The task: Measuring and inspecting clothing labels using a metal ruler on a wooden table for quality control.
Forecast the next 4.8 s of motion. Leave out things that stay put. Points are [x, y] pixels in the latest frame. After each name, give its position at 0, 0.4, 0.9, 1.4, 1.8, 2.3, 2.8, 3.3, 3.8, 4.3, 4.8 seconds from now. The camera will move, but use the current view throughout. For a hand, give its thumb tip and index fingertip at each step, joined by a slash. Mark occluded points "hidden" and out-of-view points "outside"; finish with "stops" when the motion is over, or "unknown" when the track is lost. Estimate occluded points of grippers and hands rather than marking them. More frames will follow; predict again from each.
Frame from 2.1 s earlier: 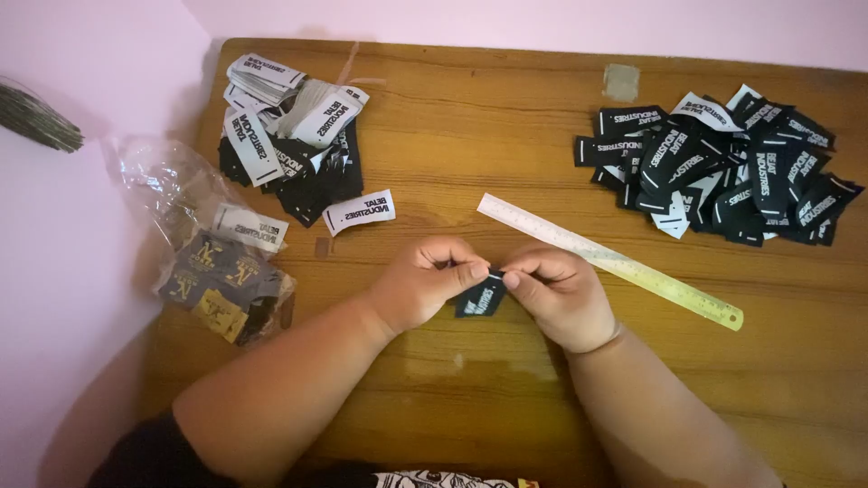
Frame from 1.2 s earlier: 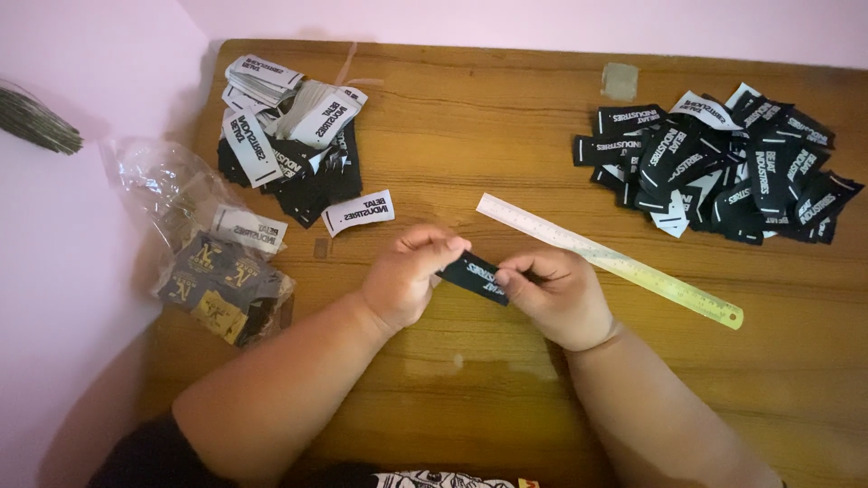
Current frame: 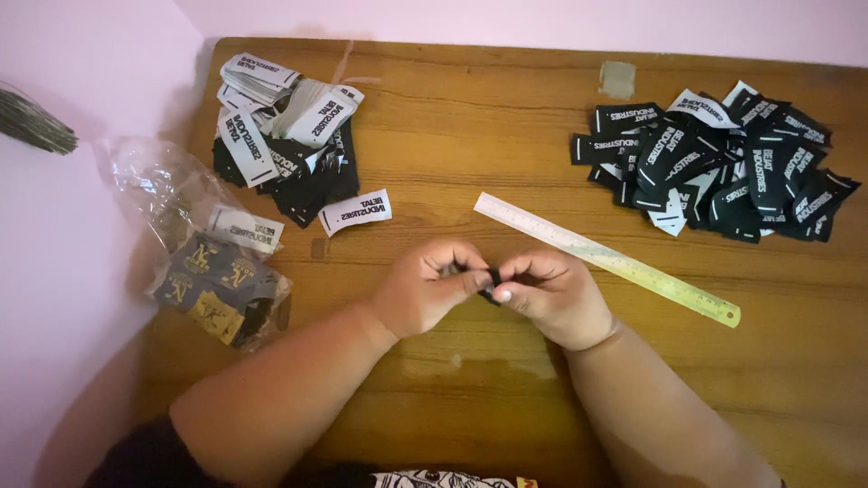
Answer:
black woven clothing label: [488, 286] [486, 281] [480, 283] [463, 280] [477, 265] [479, 245] [502, 217] [661, 160] stops
black woven clothing label with white back: [355, 211] [355, 211] [355, 211] [355, 211] [355, 211] [355, 211] [355, 211] [355, 211] [362, 222] [396, 249] [429, 210]
metal ruler: [606, 259] [606, 259] [606, 259] [606, 259] [606, 259] [606, 259] [606, 259] [606, 259] [620, 281] [639, 297] [638, 295]
left hand: [485, 278]/[487, 270] [494, 280]/[489, 274] [476, 269]/[471, 258] [465, 244]/[468, 239] [456, 237]/[456, 231] [446, 231]/[446, 228] [450, 232]/[449, 220] [479, 287]/[477, 283] [379, 240]/[363, 220] [402, 227]/[410, 237] [424, 210]/[424, 190]
right hand: [489, 297]/[496, 289] [493, 285]/[493, 280] [493, 276]/[492, 275] [487, 296]/[487, 292] [515, 250]/[522, 231] [521, 252]/[535, 226] [540, 226]/[536, 224] [663, 192]/[680, 178] [598, 280]/[593, 247] [603, 290]/[591, 250] [590, 281]/[584, 257]

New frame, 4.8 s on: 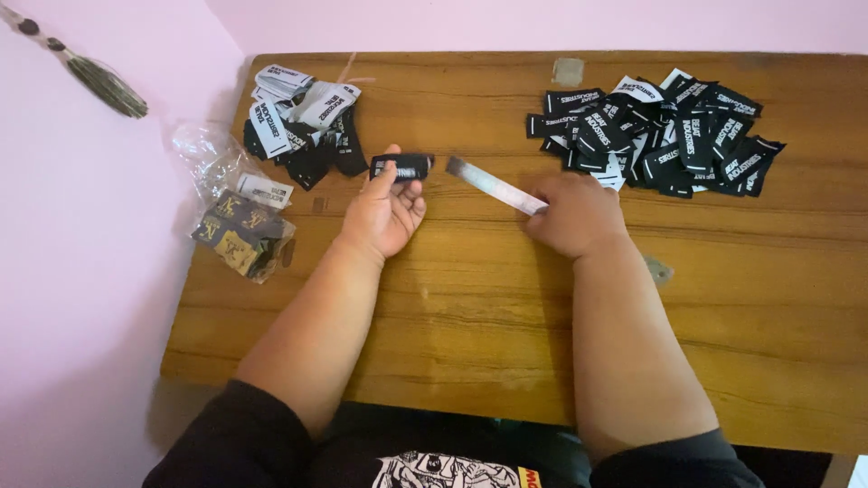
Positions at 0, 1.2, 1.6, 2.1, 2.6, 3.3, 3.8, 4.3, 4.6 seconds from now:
black woven clothing label with white back: [401, 167] [418, 179] [424, 178] [423, 178] [433, 183] [462, 182] stops
metal ruler: [556, 216] [505, 181] [480, 174] [520, 161] [544, 179] [560, 176] stops
left hand: [395, 163]/[397, 149] [424, 166]/[443, 156] [424, 166]/[450, 159] [421, 166]/[449, 156] [437, 179]/[449, 164] [434, 175]/[436, 169] stops
right hand: [527, 217]/[527, 202] [488, 191]/[502, 172] [472, 188]/[485, 158] [459, 206]/[462, 198] [491, 174]/[493, 175] [499, 173]/[501, 172] [487, 177]/[488, 176] stops

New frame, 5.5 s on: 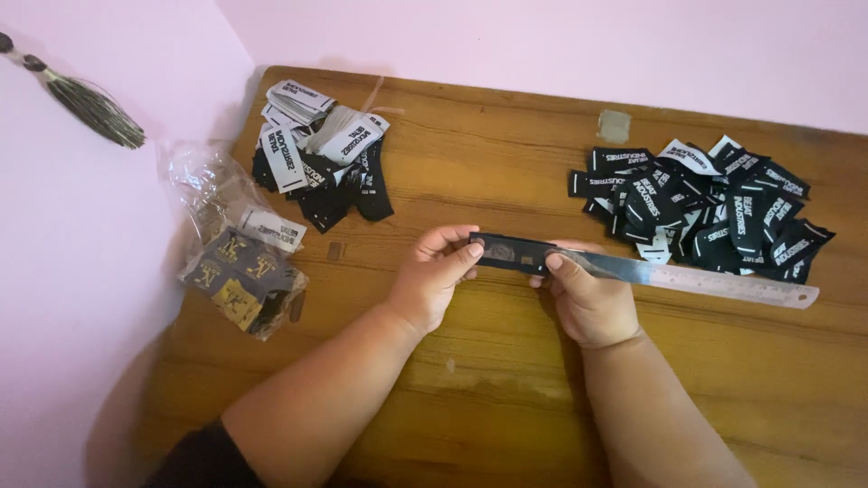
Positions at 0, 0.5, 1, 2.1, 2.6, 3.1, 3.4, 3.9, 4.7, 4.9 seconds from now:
black woven clothing label with white back: [509, 253] [510, 255] [514, 276] [503, 278] [505, 280] [508, 277] [508, 277] [511, 291] [517, 271] [525, 262]
metal ruler: [643, 272] [644, 273] [644, 263] [655, 285] [655, 280] [648, 272] [651, 272] [652, 269] [644, 267] [645, 256]
left hand: [480, 250]/[476, 232] [479, 247]/[477, 234] [488, 259]/[487, 239] [500, 269]/[499, 250] [500, 268]/[499, 249] [494, 263]/[493, 248] [495, 264]/[493, 250] [493, 273]/[495, 250] [491, 260]/[483, 249] [496, 265]/[489, 252]
right hand: [548, 259]/[538, 256] [550, 261]/[540, 260] [545, 273]/[544, 261] [544, 268]/[534, 257] [537, 266]/[530, 263] [539, 268]/[533, 258] [536, 277]/[529, 252] [534, 287]/[527, 270] [543, 265]/[545, 257] [550, 263]/[554, 248]

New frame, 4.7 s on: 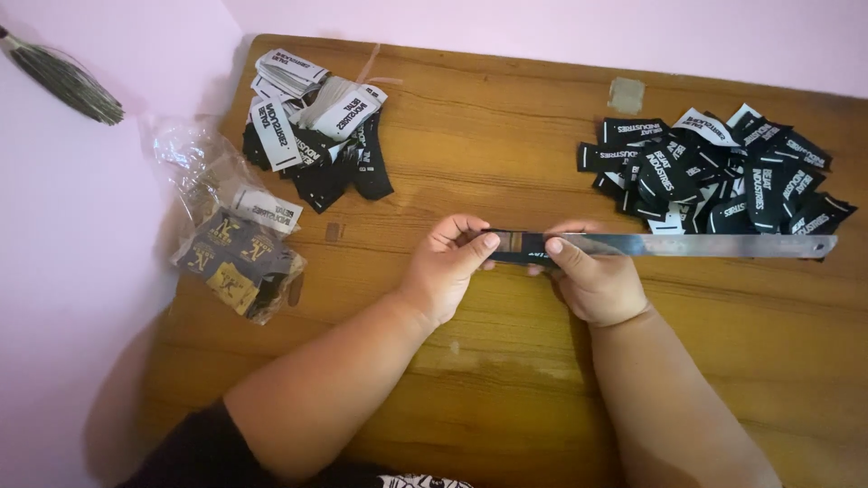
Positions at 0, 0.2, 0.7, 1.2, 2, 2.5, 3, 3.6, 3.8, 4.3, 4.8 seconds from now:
black woven clothing label with white back: [522, 251] [531, 241] [523, 240] [520, 242] [519, 242] [532, 288] [492, 252] [513, 262] [517, 262] stops
metal ruler: [656, 244] [658, 232] [651, 239] [650, 242] [652, 243] [644, 228] [658, 235] [671, 246] [680, 248] [682, 250] [677, 241]
left hand: [495, 239]/[486, 228] [500, 245]/[493, 231] [494, 241]/[489, 226] [491, 234]/[486, 225] [491, 233]/[485, 222] [508, 258]/[514, 232] [503, 244]/[501, 232] [512, 253]/[517, 233] [510, 253]/[515, 238] [506, 249]/[511, 232] [509, 253]/[513, 230]
right hand: [549, 244]/[551, 236] [557, 242]/[561, 226] [564, 238]/[555, 224] [559, 242]/[552, 239] [561, 243]/[556, 231] [550, 270]/[541, 251] [574, 235]/[574, 212] [547, 243]/[538, 230] [547, 241]/[540, 236] [539, 251]/[536, 235] [544, 253]/[541, 230]

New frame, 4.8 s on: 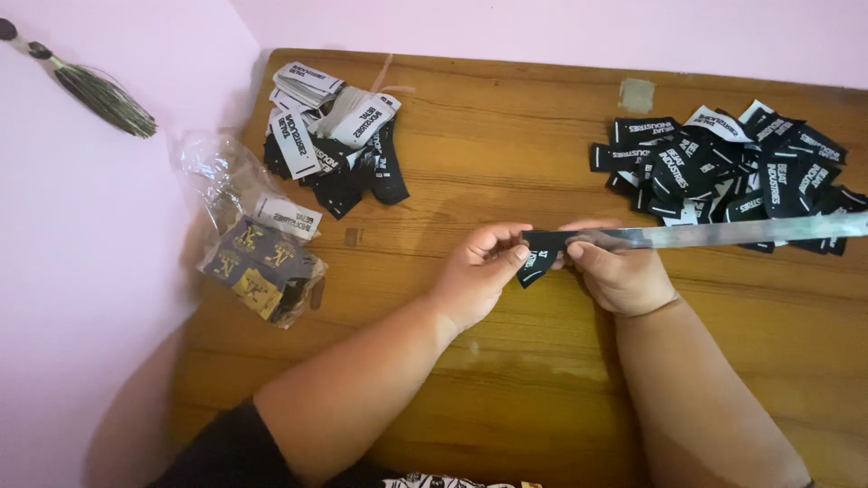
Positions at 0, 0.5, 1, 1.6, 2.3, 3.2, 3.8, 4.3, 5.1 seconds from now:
black woven clothing label with white back: [538, 259] [538, 262] [536, 265] [541, 263] [555, 251] [541, 248] [541, 246] [547, 281] [523, 256]
metal ruler: [694, 236] [689, 237] [685, 246] [673, 244] [681, 238] [674, 243] [669, 237] [654, 233] [677, 237]
left hand: [526, 253]/[529, 230] [527, 257]/[529, 230] [523, 250]/[529, 235] [522, 255]/[509, 245] [524, 258]/[516, 254] [514, 242]/[506, 233] [509, 242]/[505, 235] [517, 261]/[529, 248] [525, 249]/[524, 226]
right hand: [561, 252]/[557, 230] [559, 254]/[563, 228] [562, 258]/[558, 245] [562, 251]/[541, 222] [564, 255]/[568, 243] [567, 251]/[570, 250] [569, 244]/[571, 232] [573, 272]/[569, 253] [593, 244]/[584, 218]

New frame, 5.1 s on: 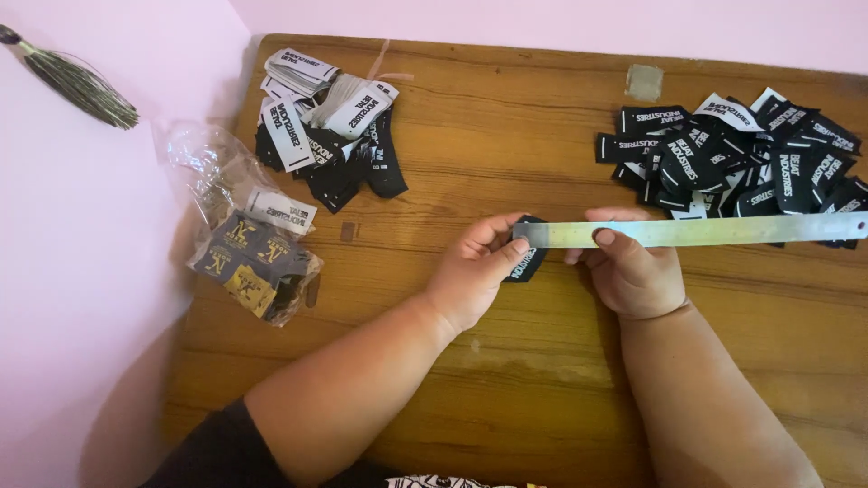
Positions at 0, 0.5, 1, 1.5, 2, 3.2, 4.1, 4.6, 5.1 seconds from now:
black woven clothing label with white back: [526, 251] [538, 255] [541, 257] [541, 259] [543, 260] [556, 253] [513, 261] [540, 311] [544, 291]
metal ruler: [689, 232] [700, 240] [703, 249] [701, 249] [702, 246] [694, 229] [655, 234] [633, 237] [633, 237]
left hand: [528, 244]/[527, 220] [533, 248]/[534, 233] [530, 245]/[529, 232] [526, 244]/[524, 235] [530, 245]/[525, 234] [529, 250]/[520, 238] [516, 243]/[512, 240] [545, 280]/[546, 274] [538, 259]/[536, 254]
right hand: [600, 238]/[590, 211] [551, 249]/[553, 240] [553, 245]/[556, 240] [557, 250]/[555, 240] [558, 245]/[553, 238] [569, 242]/[581, 223] [607, 220]/[563, 277] [531, 307]/[536, 276] [553, 278]/[549, 279]

